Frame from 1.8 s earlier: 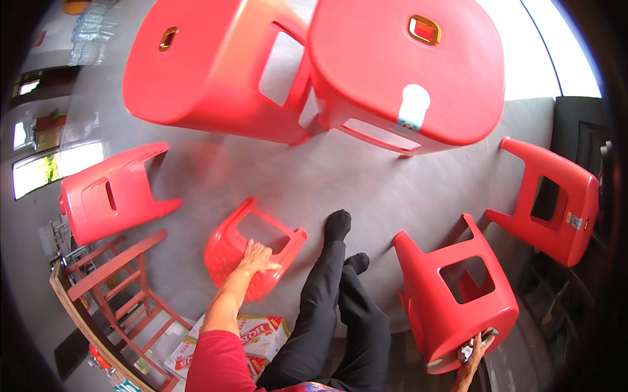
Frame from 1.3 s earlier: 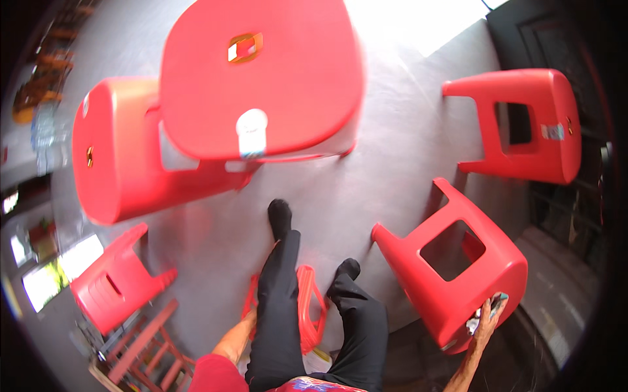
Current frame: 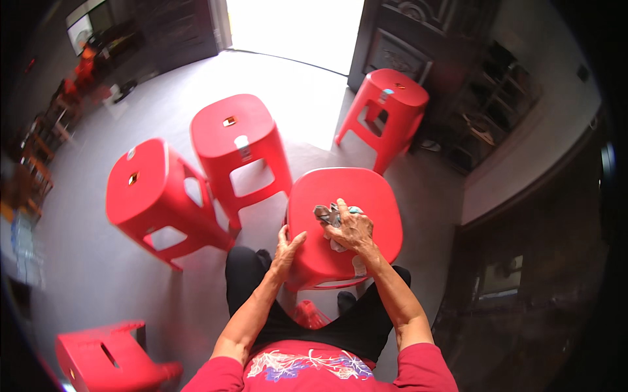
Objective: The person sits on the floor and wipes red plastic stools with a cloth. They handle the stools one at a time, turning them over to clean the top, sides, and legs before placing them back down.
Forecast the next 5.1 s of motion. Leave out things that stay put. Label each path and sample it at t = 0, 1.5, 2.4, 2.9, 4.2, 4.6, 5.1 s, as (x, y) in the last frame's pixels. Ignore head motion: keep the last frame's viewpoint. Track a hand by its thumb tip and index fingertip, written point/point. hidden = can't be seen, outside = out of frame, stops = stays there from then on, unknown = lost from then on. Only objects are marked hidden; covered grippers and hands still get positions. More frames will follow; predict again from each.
tall red plastic stool: (343, 225) (321, 235) (324, 238) (326, 234) (326, 234) (324, 239) (327, 236)
grey and teal cloth: (337, 221) (324, 265) (338, 184) (325, 258) (325, 259) (343, 216) (362, 198)
left hand: (303, 234)/(290, 225) (282, 258)/(275, 238) (306, 243)/(280, 222) (278, 235)/(273, 224) (295, 244)/(280, 227) (316, 255)/(308, 230) (314, 252)/(306, 229)
right hand: (324, 224)/(342, 202) (375, 268)/(379, 244) (309, 179)/(310, 167) (312, 292)/(302, 272) (300, 293)/(291, 274) (333, 235)/(332, 218) (337, 185)/(343, 176)

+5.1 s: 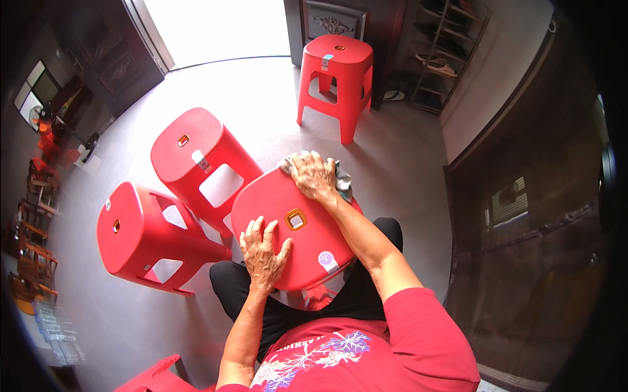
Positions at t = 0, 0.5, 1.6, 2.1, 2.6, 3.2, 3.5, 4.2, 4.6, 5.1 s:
tall red plastic stool: (294, 223) (298, 225) (306, 226) (308, 216) (310, 212) (308, 215) (302, 217) (301, 209) (300, 213) (284, 217)
grey and teal cloth: (322, 173) (321, 226) (345, 216) (320, 207) (332, 241) (337, 224) (338, 207) (293, 170) (316, 205) (318, 160)
left hand: (289, 242)/(274, 223) (285, 239)/(270, 221) (272, 247)/(262, 224) (292, 270)/(281, 225) (290, 273)/(274, 229) (292, 268)/(281, 225) (296, 268)/(283, 224) (294, 272)/(286, 229) (302, 269)/(288, 226) (310, 262)/(294, 222)
right hand: (292, 170)/(297, 159) (307, 249)/(310, 228) (351, 231)/(351, 221) (325, 223)/(323, 211) (336, 253)/(340, 245) (324, 214)/(320, 207) (326, 225)/(330, 206) (296, 186)/(290, 176) (325, 212)/(322, 213) (306, 161)/(295, 148)

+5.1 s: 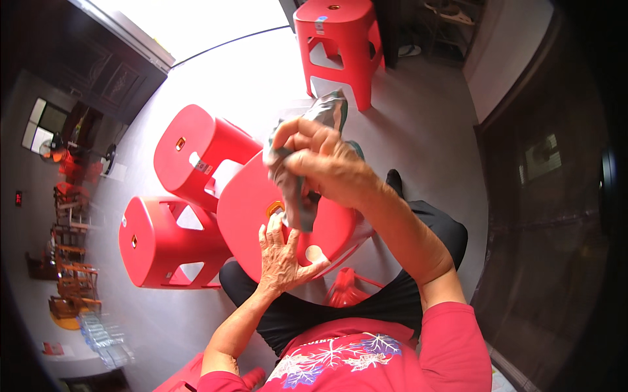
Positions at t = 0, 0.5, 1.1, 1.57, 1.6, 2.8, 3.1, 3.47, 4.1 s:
tall red plastic stool: (289, 216) (281, 218) (283, 214) (286, 214) (286, 214) (309, 224) (309, 221) (303, 216) (307, 213)
grey and teal cloth: (304, 157) (275, 179) (260, 228) (255, 213) (253, 210) (269, 207) (282, 193) (295, 199) (295, 208)
left hand: (324, 262)/(302, 220) (312, 253)/(299, 246) (289, 244)/(266, 220) (279, 238)/(258, 213) (273, 232)/(253, 208) (272, 218)/(263, 202) (281, 203)/(273, 189) (300, 210)/(294, 201) (301, 209)/(301, 204)
right hand: (289, 162)/(274, 146) (274, 200)/(269, 173) (288, 266)/(269, 249) (297, 244)/(288, 222) (296, 246)/(286, 224) (316, 229)/(305, 205) (328, 230)/(316, 198) (332, 237)/(322, 202) (339, 245)/(337, 211)

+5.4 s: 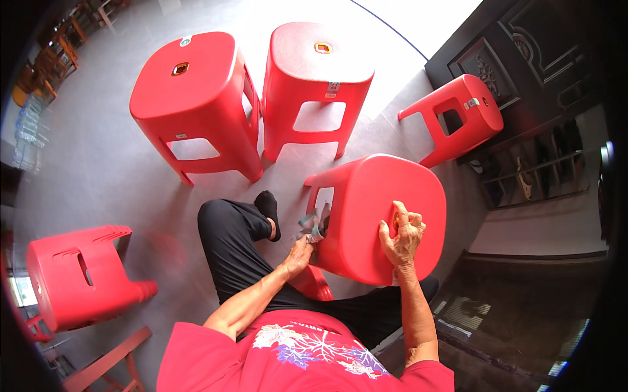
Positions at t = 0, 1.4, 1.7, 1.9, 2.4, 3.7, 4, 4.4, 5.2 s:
tall red plastic stool: (378, 220) (394, 220) (394, 219) (389, 217) (380, 219) (387, 236) (373, 228) stops
grey and teal cloth: (314, 225) (406, 199) (365, 194) (357, 170) (405, 155) (432, 267) (418, 254) (420, 182) (427, 204)
left hand: (315, 241)/(317, 239) (388, 255)/(411, 217) (341, 196)/(327, 176) (342, 178)/(322, 161) (342, 186)/(324, 177) (324, 202)/(337, 209) (318, 197)/(332, 204) (303, 200)/(318, 211) (308, 201)/(322, 211)
right hand: (384, 225)/(397, 201) (399, 218)/(419, 203) (334, 228)/(343, 201) (331, 207)/(332, 182) (413, 158)/(408, 163) (418, 282)/(425, 270) (405, 274)/(413, 255) (410, 191)/(409, 184) (414, 215)/(414, 201)

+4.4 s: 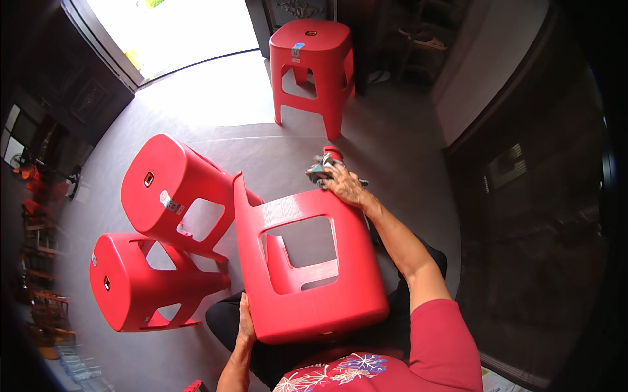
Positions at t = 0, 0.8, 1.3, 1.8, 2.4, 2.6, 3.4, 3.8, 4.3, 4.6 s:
grey and teal cloth: (326, 171) (337, 194) (326, 195) (249, 245) (257, 171) (262, 176) (256, 285) (252, 190) (252, 214) (268, 292)
left hand: (241, 294)/(261, 288) (247, 289)/(266, 284) (251, 289)/(275, 289) (268, 290)/(283, 295) (278, 293)/(288, 292) (278, 290)/(289, 292) (251, 288)/(277, 278) (269, 291)/(278, 301) (253, 286)/(285, 284) (241, 287)/(269, 277)
right hand: (325, 189)/(320, 182) (335, 217)/(325, 203) (320, 220)/(319, 193) (260, 260)/(257, 259) (255, 196)/(257, 190) (260, 203)/(263, 197) (265, 314)/(257, 301) (250, 211)/(248, 205) (251, 243)/(252, 240) (272, 324)/(261, 310)

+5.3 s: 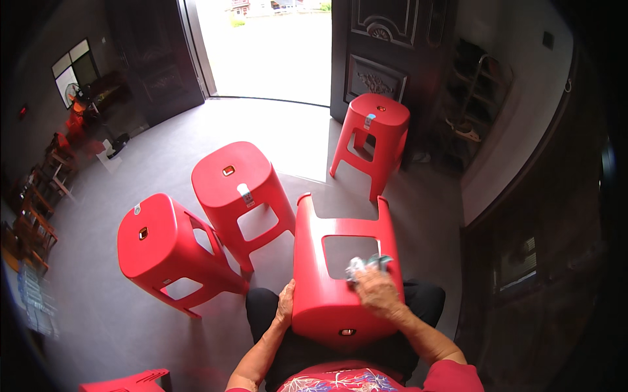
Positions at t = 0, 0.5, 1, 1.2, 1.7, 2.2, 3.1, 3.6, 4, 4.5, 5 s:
grey and teal cloth: (367, 268) (333, 266) (413, 269) (411, 280) (397, 228) (292, 264) (304, 231) (337, 288) (378, 295) (354, 265) (329, 248)
left hand: (291, 280)/(304, 282) (299, 278)/(311, 281) (292, 272)/(315, 279) (288, 279)/(303, 278) (303, 276)/(311, 282) (314, 284)/(309, 280) (297, 276)/(326, 275) (305, 275)/(318, 279) (328, 285)/(326, 291) (353, 311)/(338, 310) (362, 323)/(346, 317)
right hand: (357, 287)/(357, 271) (324, 276)/(331, 259) (405, 267)/(403, 256) (404, 277)/(400, 266) (380, 234)/(383, 222) (304, 283)/(299, 281) (299, 256)/(296, 249) (339, 315)/(332, 299) (374, 300)/(373, 297) (349, 283)/(345, 274) (316, 267)/(313, 258)

